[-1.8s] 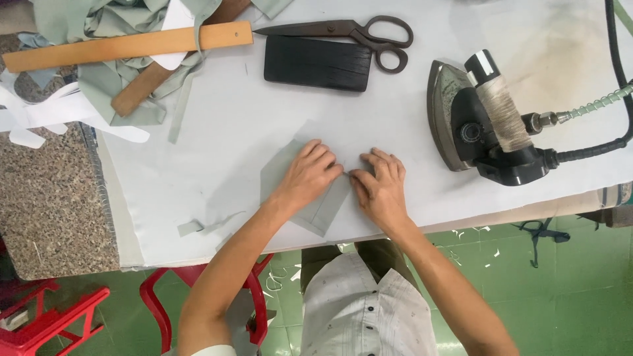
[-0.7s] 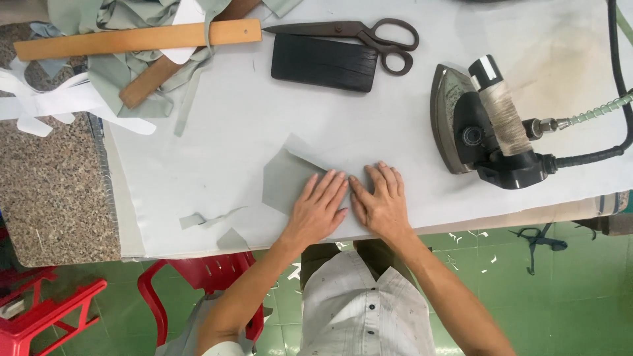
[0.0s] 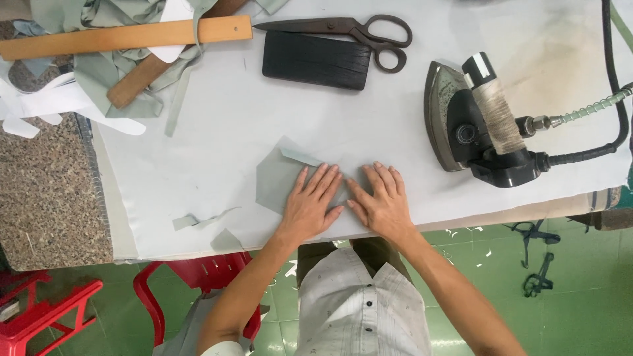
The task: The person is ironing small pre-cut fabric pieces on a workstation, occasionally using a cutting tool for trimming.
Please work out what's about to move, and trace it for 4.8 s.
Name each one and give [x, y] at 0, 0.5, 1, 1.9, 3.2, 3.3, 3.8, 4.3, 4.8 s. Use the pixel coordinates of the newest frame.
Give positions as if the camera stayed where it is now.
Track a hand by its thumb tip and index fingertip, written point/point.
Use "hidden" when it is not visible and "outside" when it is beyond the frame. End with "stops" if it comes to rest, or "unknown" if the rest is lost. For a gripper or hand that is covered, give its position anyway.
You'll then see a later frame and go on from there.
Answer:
grey-green fabric pocket piece: [289, 183] [287, 181] [286, 179] [285, 177] [281, 178] [280, 178] [316, 185] [316, 183] [310, 180]
steam iron: [481, 126] [481, 126] [481, 126] [456, 153] [408, 198] [405, 197] [402, 195] [401, 193] [386, 186]
left hand: [345, 207]/[343, 176] [344, 206]/[343, 175] [345, 206]/[346, 175] [344, 206]/[344, 175] [339, 203]/[341, 173] [339, 203]/[340, 173] [325, 190]/[322, 160] [323, 188]/[320, 158] [316, 184]/[307, 152]
right hand: [348, 199]/[347, 182] [344, 201]/[346, 179] [353, 199]/[356, 178] [446, 138]/[468, 134] [382, 212]/[400, 186] [378, 211]/[397, 185] [375, 206]/[395, 184] [373, 205]/[393, 182] [366, 209]/[373, 176]

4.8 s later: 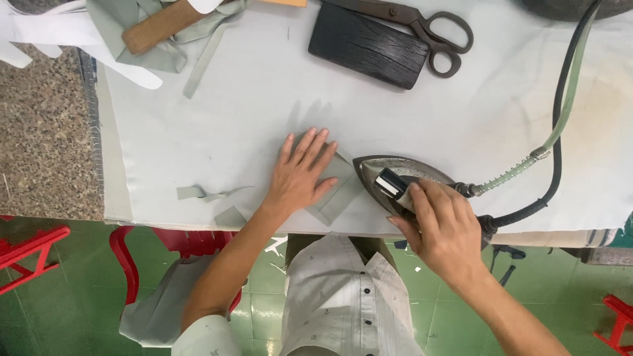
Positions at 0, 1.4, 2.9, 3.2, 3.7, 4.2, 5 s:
grey-green fabric pocket piece: [334, 173] [332, 177] [325, 169] [324, 172] [323, 171] [323, 180] [308, 176]
steam iron: [415, 195] [415, 194] [400, 178] [400, 176] [397, 173] [392, 169] [374, 158]
left hand: [339, 178]/[338, 144] [342, 185]/[341, 147] [332, 174]/[332, 140] [331, 176]/[333, 141] [330, 174]/[332, 140] [323, 167]/[319, 130] [306, 141]/[298, 109]
right hand: [394, 215]/[411, 185] [394, 208]/[409, 178] [374, 185]/[397, 162] [374, 184]/[396, 162] [371, 179]/[393, 159] [368, 174]/[390, 156] [342, 158]/[369, 149]

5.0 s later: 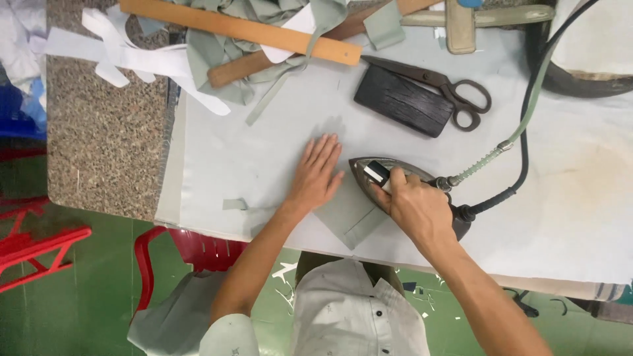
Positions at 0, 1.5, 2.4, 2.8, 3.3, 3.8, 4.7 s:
grey-green fabric pocket piece: [342, 202] [361, 218] stops
steam iron: [404, 192] [408, 198] [409, 200] [409, 199] [413, 203] [409, 202] [405, 196]
black rectangular block: [404, 101] [333, 122] [334, 108] [334, 107] [332, 107] [290, 151] [298, 155]
left hand: [344, 172]/[341, 145] [322, 148]/[317, 120] [340, 129]/[340, 96] [340, 129]/[340, 96] [341, 128]/[339, 97] [310, 166]/[291, 143] [311, 170]/[308, 135]
right hand: [376, 189]/[401, 184] [387, 196]/[403, 191] [387, 197]/[402, 192] [387, 198]/[403, 191] [378, 203]/[400, 180] [431, 237]/[421, 213] [376, 186]/[402, 183]

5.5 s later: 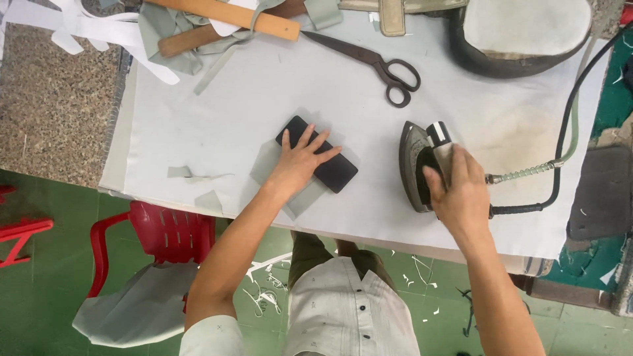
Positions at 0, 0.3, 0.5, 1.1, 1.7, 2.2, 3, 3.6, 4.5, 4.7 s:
grey-green fabric pocket piece: [302, 193] [302, 193] [302, 193] [302, 193] [302, 193] [302, 193] [302, 193] [308, 158] [306, 152] [300, 152]
steam iron: [438, 170] [439, 171] [439, 170] [424, 179] [424, 179] [423, 179] [424, 180] [422, 179] [469, 152] [473, 155]
black rectangular block: [316, 154] [317, 154] [316, 154] [317, 155] [316, 153] [315, 151] [234, 74] stops
left hand: [302, 173]/[338, 150] [301, 170]/[337, 152] [302, 170]/[336, 153] [302, 171]/[337, 151] [301, 172]/[337, 151] [296, 172]/[336, 149] [280, 146]/[264, 124] [310, 128]/[310, 112] [294, 148]/[285, 130] [276, 153]/[260, 132]
right hand: [427, 169]/[453, 149] [440, 208]/[441, 180] [426, 194]/[456, 161] [404, 172]/[429, 159] [405, 170]/[429, 159] [405, 168]/[429, 158] [408, 168]/[430, 159] [406, 167]/[430, 158] [451, 130]/[498, 103] [402, 96]/[402, 76]

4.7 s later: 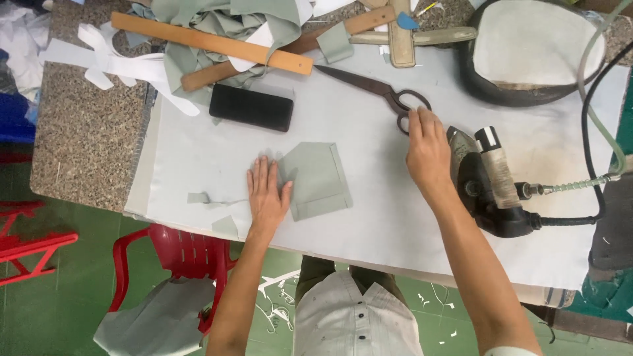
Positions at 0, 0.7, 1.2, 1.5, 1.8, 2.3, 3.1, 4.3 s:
large tailor's scissors: [383, 90] [388, 189] [385, 271] [376, 262] [366, 251] [365, 249] [376, 267] [366, 248]
left hand: [291, 181]/[275, 161] [282, 186]/[265, 165] [338, 201]/[324, 179] [336, 201]/[325, 180] [329, 199]/[323, 180] stops
right hand: [414, 129]/[413, 110] [387, 228]/[387, 218] [397, 310]/[392, 300] [388, 295]/[376, 290] [380, 281]/[364, 280] [378, 279]/[364, 279] [387, 304]/[382, 298] [374, 280]/[366, 280]

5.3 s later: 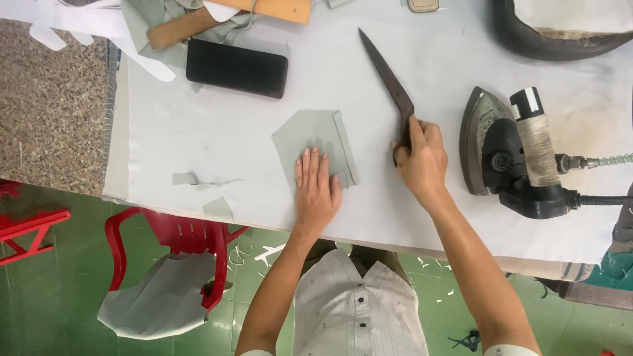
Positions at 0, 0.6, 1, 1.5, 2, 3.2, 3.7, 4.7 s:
grey-green fabric pocket piece: [314, 144] [315, 163] [322, 179] [321, 183] [319, 188] [314, 198] [310, 175] [324, 134]
steam iron: [513, 156] [516, 152] [475, 199] [435, 224] [498, 197] [515, 185] [517, 192] [517, 192]
large tailor's scissors: [404, 103] [396, 89] [396, 89] [396, 89] [396, 89] [396, 89] [396, 89] [417, 63]
left hand: [334, 176]/[326, 154] [331, 215]/[309, 188] [323, 196]/[316, 172] [317, 174]/[320, 149] [327, 159]/[319, 154] [304, 207]/[312, 213] [311, 137]/[309, 137] [363, 198]/[345, 171]
right hand: [397, 147]/[414, 118] [506, 129]/[551, 127] [467, 177]/[495, 181] [417, 213]/[450, 211] [488, 170]/[522, 183] [501, 160]/[538, 170] [388, 151]/[392, 129] [421, 114]/[420, 97]

